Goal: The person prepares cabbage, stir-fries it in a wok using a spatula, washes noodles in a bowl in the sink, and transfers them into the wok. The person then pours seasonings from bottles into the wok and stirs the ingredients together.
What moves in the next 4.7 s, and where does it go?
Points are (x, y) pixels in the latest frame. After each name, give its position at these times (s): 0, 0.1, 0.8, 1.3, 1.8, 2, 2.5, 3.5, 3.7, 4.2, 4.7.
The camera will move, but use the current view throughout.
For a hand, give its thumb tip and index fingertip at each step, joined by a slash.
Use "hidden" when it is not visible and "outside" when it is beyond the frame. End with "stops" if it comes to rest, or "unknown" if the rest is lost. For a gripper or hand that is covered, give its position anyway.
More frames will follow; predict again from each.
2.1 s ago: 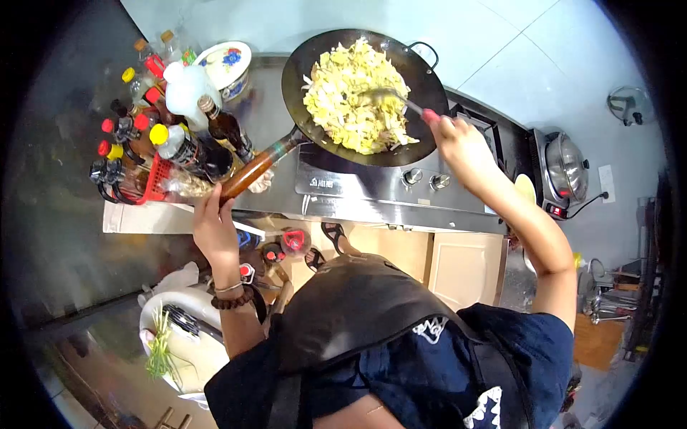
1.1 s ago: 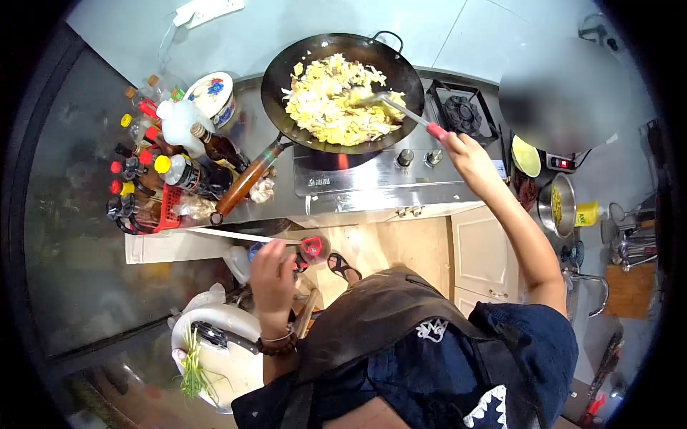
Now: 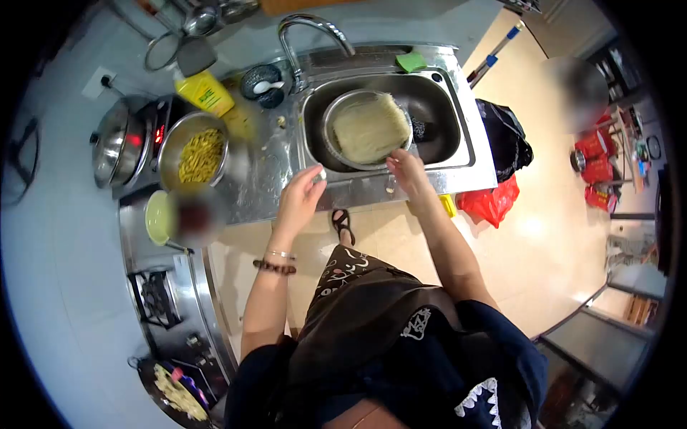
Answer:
bundle of rice noodles: (370, 129) (370, 129) (365, 148) (363, 147) (364, 133) (363, 127) (363, 136) (372, 111) (388, 99) (419, 99) (448, 96)
left hand: (322, 183)/(320, 168) (330, 155)/(328, 144) (365, 133)/(357, 131) (364, 118)/(354, 127) (365, 124)/(357, 120) (365, 120)/(356, 114) (356, 128)/(337, 117) (383, 125)/(360, 101) (401, 117)/(370, 87) (323, 104)/(320, 99) (374, 141)/(363, 126)
right hand: (391, 150)/(390, 146) (383, 142)/(384, 142) (370, 127)/(380, 144) (379, 133)/(377, 156) (367, 120)/(365, 126) (368, 117)/(365, 121) (362, 133)/(396, 139) (372, 112)/(368, 109) (388, 109)/(380, 106) (429, 89)/(406, 84) (457, 78)/(430, 72)

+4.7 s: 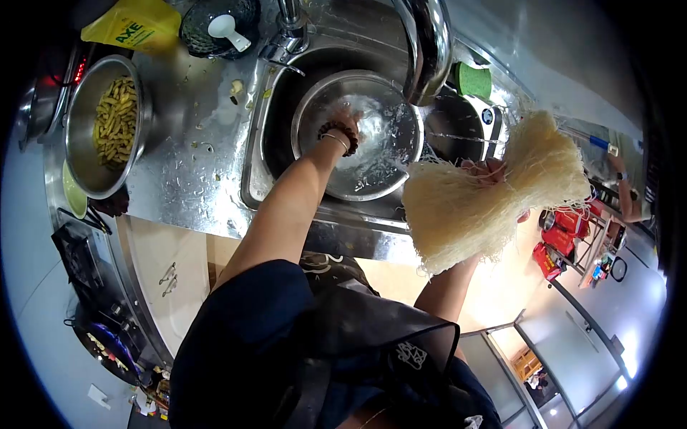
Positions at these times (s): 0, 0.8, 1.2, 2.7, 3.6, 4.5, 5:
black wok with wooden handle: (105, 352) (105, 352) (105, 352) (105, 352) (105, 352) (106, 336) (107, 333)
metal spatula with red handle: hidden (112, 358) (112, 358) (112, 358) (106, 350) (94, 373) (99, 374)
bundle of rice noodles: (496, 195) (490, 171) (463, 155) (114, 363) stops
left hand: (362, 139)/(357, 110) (358, 166)/(358, 157) (360, 144)/(360, 135) (122, 366)/(120, 362) (152, 422)/(147, 423) (170, 404)/(166, 406) (169, 403)/(165, 405)
right hand: (527, 205)/(506, 164) (523, 184)/(506, 148) (496, 160)/(477, 132) (92, 365)/(91, 360) (118, 351)/(102, 346) (79, 370)/(78, 376) (96, 372)/(93, 369)

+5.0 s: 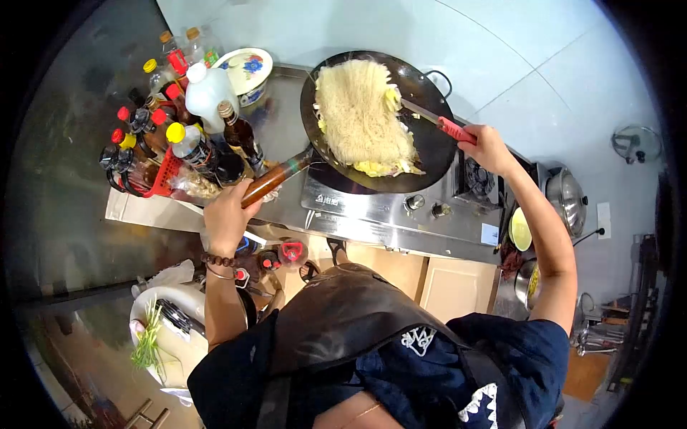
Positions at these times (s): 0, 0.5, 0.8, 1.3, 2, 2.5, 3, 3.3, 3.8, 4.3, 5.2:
metal spatula with red handle: (432, 117) (460, 134) (409, 127) (420, 153) (422, 151) (490, 125) (427, 127) (434, 147) (422, 144) (452, 115) (430, 146)
right hand: (463, 145)/(466, 143) (513, 194)/(509, 158) (458, 174)/(455, 158) (471, 200)/(466, 183) (463, 189)/(460, 177) (517, 123)/(540, 130) (456, 154)/(460, 153) (486, 200)/(478, 170) (446, 170)/(446, 159) (503, 135)/(501, 134) (504, 195)/(490, 163)

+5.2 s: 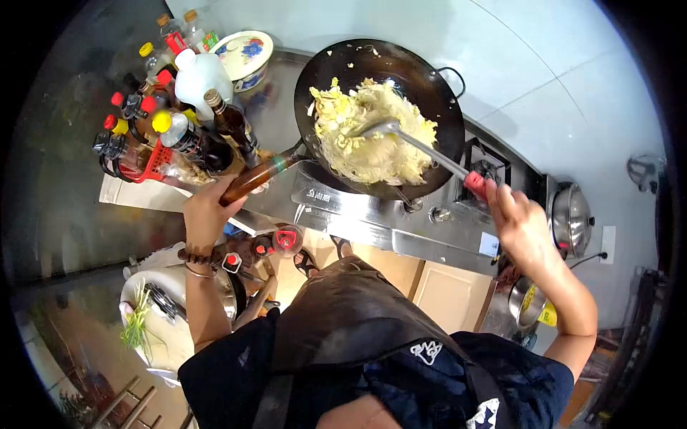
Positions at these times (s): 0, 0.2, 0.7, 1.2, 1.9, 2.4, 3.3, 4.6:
metal spatula with red handle: (429, 152) (427, 172) (401, 134) (494, 89) (438, 129) (415, 153) (418, 143) (425, 140)
left hand: (241, 198)/(234, 176) (243, 198)/(235, 177) (242, 197)/(235, 181) (240, 196)/(232, 176) (241, 195)/(233, 175) (253, 211)/(241, 206) (179, 351)/(169, 363) (346, 139)/(361, 112)
right hand: (507, 217)/(496, 180) (489, 241)/(482, 212) (433, 165)/(434, 159) (542, 106)/(545, 111) (518, 177)/(503, 150) (465, 197)/(455, 175) (479, 186)/(452, 155) (490, 179)/(483, 158)

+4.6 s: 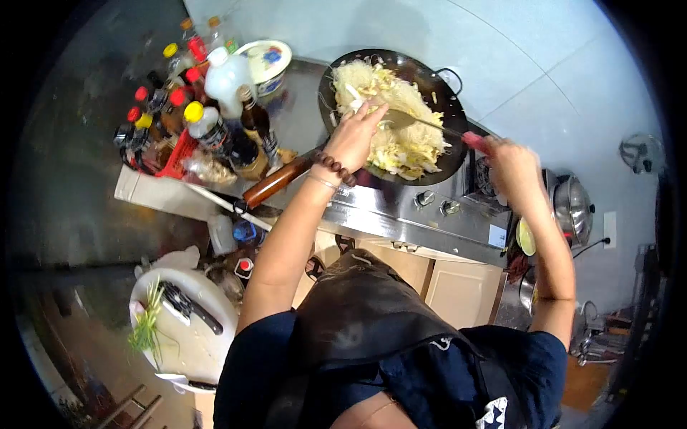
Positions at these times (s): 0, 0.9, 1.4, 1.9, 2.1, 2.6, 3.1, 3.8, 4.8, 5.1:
metal spatula with red handle: (438, 128) (453, 139) (446, 156) (495, 120) (461, 108) (471, 145) (469, 133) (465, 109) (437, 147) (415, 131)
left hand: (370, 129)/(383, 105) (281, 173)/(268, 159) (288, 185)/(283, 171) stops
right hand: (496, 157)/(488, 140) (512, 194)/(502, 163) (479, 198)/(480, 189) (537, 149)/(532, 150) (497, 127)/(493, 127) (525, 201)/(516, 167) (512, 184)/(506, 159) (521, 135)/(511, 118) (516, 196)/(498, 163) (462, 173)/(455, 153)

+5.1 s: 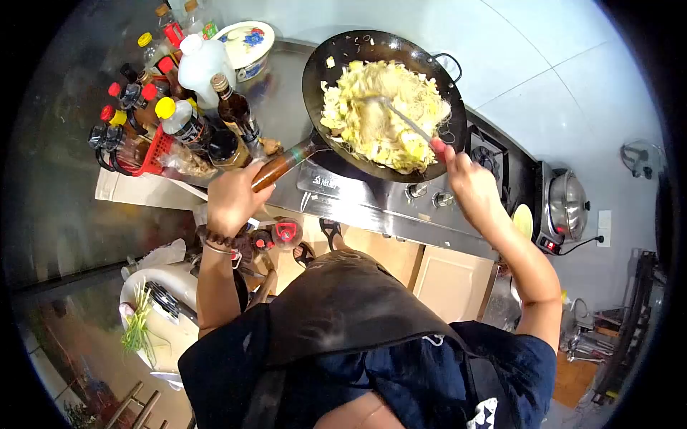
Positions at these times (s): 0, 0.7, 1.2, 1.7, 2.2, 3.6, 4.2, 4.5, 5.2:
metal spatula with red handle: (410, 123) (395, 109) (397, 103) (406, 138) (425, 117) (404, 151) (411, 159) stops
dark sauce bottle with yellow cap: (188, 127) (188, 127) (188, 127) (188, 127) (188, 127) (188, 127) (166, 123) (84, 242) (311, 285)
left hand: (272, 186)/(263, 169) (270, 186)/(261, 169) (271, 188)/(263, 167) (270, 188)/(262, 166) (271, 189)/(263, 170) (127, 174)/(125, 167) (188, 114)/(157, 109) (146, 190)/(90, 111) (311, 306)/(305, 249)
right hand: (459, 172)/(454, 150) (446, 163)/(434, 130) (442, 153)/(432, 124) (448, 193)/(438, 158) (483, 183)/(475, 145) (429, 218)/(439, 186) (408, 245)/(395, 209) (337, 281)/(305, 218) (352, 285)/(345, 247)

